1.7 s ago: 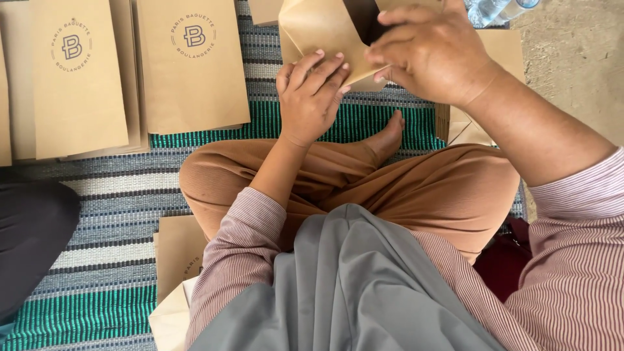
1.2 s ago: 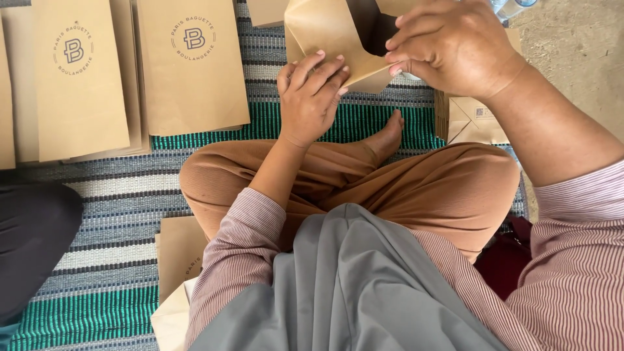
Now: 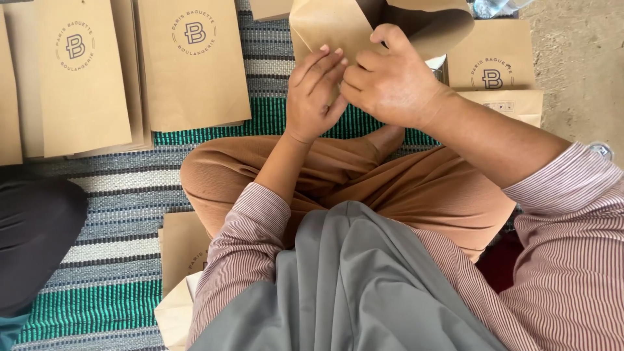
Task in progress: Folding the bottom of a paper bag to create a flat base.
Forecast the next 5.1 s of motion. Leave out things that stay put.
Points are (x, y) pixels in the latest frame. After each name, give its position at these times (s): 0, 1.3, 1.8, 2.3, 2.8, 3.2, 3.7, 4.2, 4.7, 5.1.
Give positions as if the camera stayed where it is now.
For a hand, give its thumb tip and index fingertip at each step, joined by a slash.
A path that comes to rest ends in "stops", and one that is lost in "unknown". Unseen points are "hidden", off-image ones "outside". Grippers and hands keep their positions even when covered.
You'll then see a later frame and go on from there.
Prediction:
brown paper bag: (375, 29) (352, 59) (350, 57) (361, 45) (356, 50) (346, 56) (396, 106) (397, 106) (406, 110) (405, 109)
left hand: (350, 83)/(345, 62) (293, 77)/(299, 75) (290, 83)/(298, 63) (373, 78)/(379, 63) (380, 93)/(387, 95) (272, 28)/(255, 2) (336, 86)/(331, 66) (348, 96)/(347, 70) (350, 99)/(350, 74) (349, 101)/(352, 81)
right hand: (360, 63)/(364, 85) (458, 55)/(437, 20) (406, 78)/(417, 47) (386, 92)/(393, 61) (393, 103)/(382, 95) (417, 119)/(400, 107) (382, 8)/(381, 39) (372, 67)/(370, 48) (376, 68)/(378, 54) (379, 64)/(422, 1)

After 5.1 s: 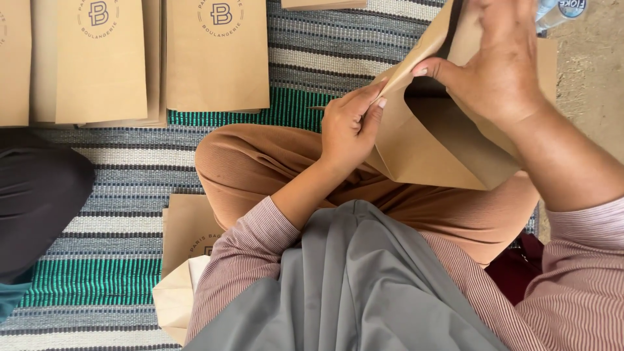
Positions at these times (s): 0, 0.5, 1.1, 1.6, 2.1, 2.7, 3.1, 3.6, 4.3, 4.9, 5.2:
brown paper bag: (437, 115) (440, 123) (443, 128) (435, 123) (399, 66) (379, 51) stops
left hand: (380, 101)/(386, 81) (379, 100)/(383, 82) (378, 98)/(383, 84) (368, 91)/(375, 79) (318, 33)/(323, 45) (344, 103)/(316, 57) (330, 92)/(318, 59) (327, 94)/(312, 56) (317, 79)/(318, 57) (288, 58)/(299, 29) (308, 44)/(287, 6)
right hand: (415, 66)/(471, 7) (422, 55)/(411, 57) (393, 76)/(386, 71) (385, 71)/(393, 72) unknown

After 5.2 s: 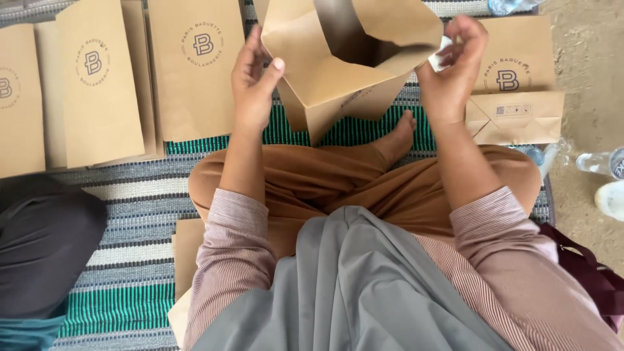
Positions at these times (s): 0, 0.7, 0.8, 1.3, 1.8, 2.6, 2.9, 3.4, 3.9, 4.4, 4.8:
brown paper bag: (346, 59) (350, 50) (352, 50) (352, 58) (342, 64) (350, 73) (346, 71) (348, 66) (349, 72) (349, 77) (346, 78)
left hand: (279, 61)/(255, 27) (334, 91)/(301, 65) (338, 96)/(314, 77) (304, 85)/(262, 57) (284, 89)/(286, 34) (303, 101)/(310, 79) (307, 105)/(300, 71) (317, 112)/(309, 71) (320, 112)/(296, 69) (308, 104)/(308, 72) (304, 109)/(309, 83)
right hand: (414, 59)/(446, 25) (362, 86)/(384, 32) (374, 77)/(389, 28) (429, 61)/(428, 12) (415, 41)/(415, 19) (391, 93)/(396, 68) (380, 98)/(394, 63) (389, 87)/(391, 58) (387, 89)/(410, 55) (389, 89)/(387, 75) (384, 95)/(383, 72)

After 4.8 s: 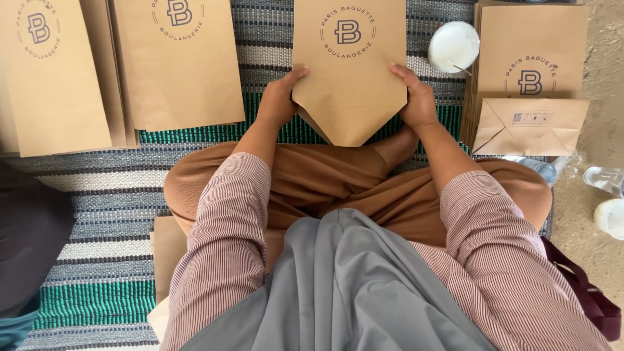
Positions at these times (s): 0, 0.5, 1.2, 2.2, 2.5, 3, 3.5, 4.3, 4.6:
left hand: (298, 98)/(306, 69) (298, 98)/(309, 71) (298, 101)/(307, 73) (299, 95)/(315, 72) (302, 100)/(307, 60) (307, 103)/(323, 76) (303, 98)/(318, 84) (300, 92)/(316, 70) (296, 95)/(313, 77)
right hand: (390, 90)/(393, 64) (384, 94)/(386, 62) (392, 89)/(392, 64) (392, 84)/(388, 61) (392, 81)/(391, 58) (396, 80)/(394, 60) (397, 78)/(395, 57) (395, 77)/(398, 50) (397, 88)/(389, 63)

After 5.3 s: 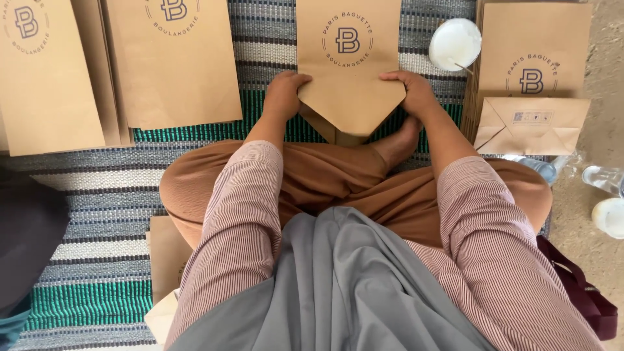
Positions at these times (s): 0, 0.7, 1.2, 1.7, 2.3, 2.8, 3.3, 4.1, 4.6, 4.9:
left hand: (297, 94)/(310, 79) (300, 101)/(319, 87) (297, 104)/(317, 88) (293, 108)/(318, 86) (304, 111)/(306, 71) (303, 79)/(301, 59) (312, 89)/(296, 71) (303, 86)/(298, 86) (301, 80)/(296, 58) (304, 70)/(294, 50)
right hand: (391, 92)/(381, 75) (402, 96)/(382, 86) (398, 114)/(381, 88) (401, 112)/(383, 85) (400, 112)/(383, 86) (386, 81)/(393, 72) (385, 70)/(403, 75) (383, 70)/(400, 75) stops

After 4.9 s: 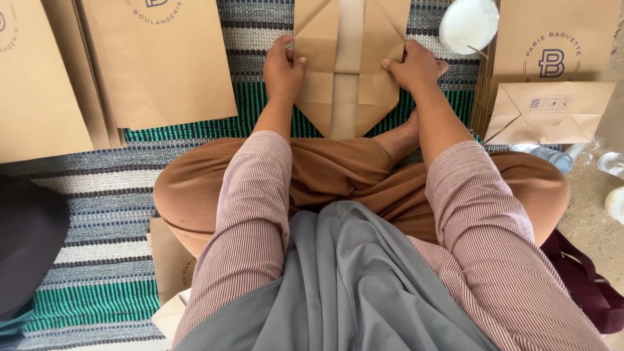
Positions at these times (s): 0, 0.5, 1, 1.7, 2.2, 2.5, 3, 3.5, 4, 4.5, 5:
brown paper bag: (348, 62) (348, 64) (351, 61) (351, 58) (352, 54) (350, 55) (349, 54) (347, 50) stops
left hand: (301, 58)/(290, 36) (300, 59)/(291, 42) (326, 68)/(322, 50) (338, 69)/(328, 43) (338, 70)/(334, 43) (339, 70)/(332, 42) (336, 70)/(331, 40) (334, 61)/(332, 38) (337, 63)/(333, 35) (335, 65)/(330, 34) (337, 64)/(324, 29)
right hand: (384, 60)/(402, 59) (387, 55)/(404, 45) (370, 63)/(367, 60) (350, 68)/(370, 57) (349, 67)/(369, 58) (354, 66)/(364, 49) (354, 66)/(376, 36) (358, 54)/(356, 35) (334, 27)/(333, 7) (333, 25)/(334, 2) (349, 26)/outside

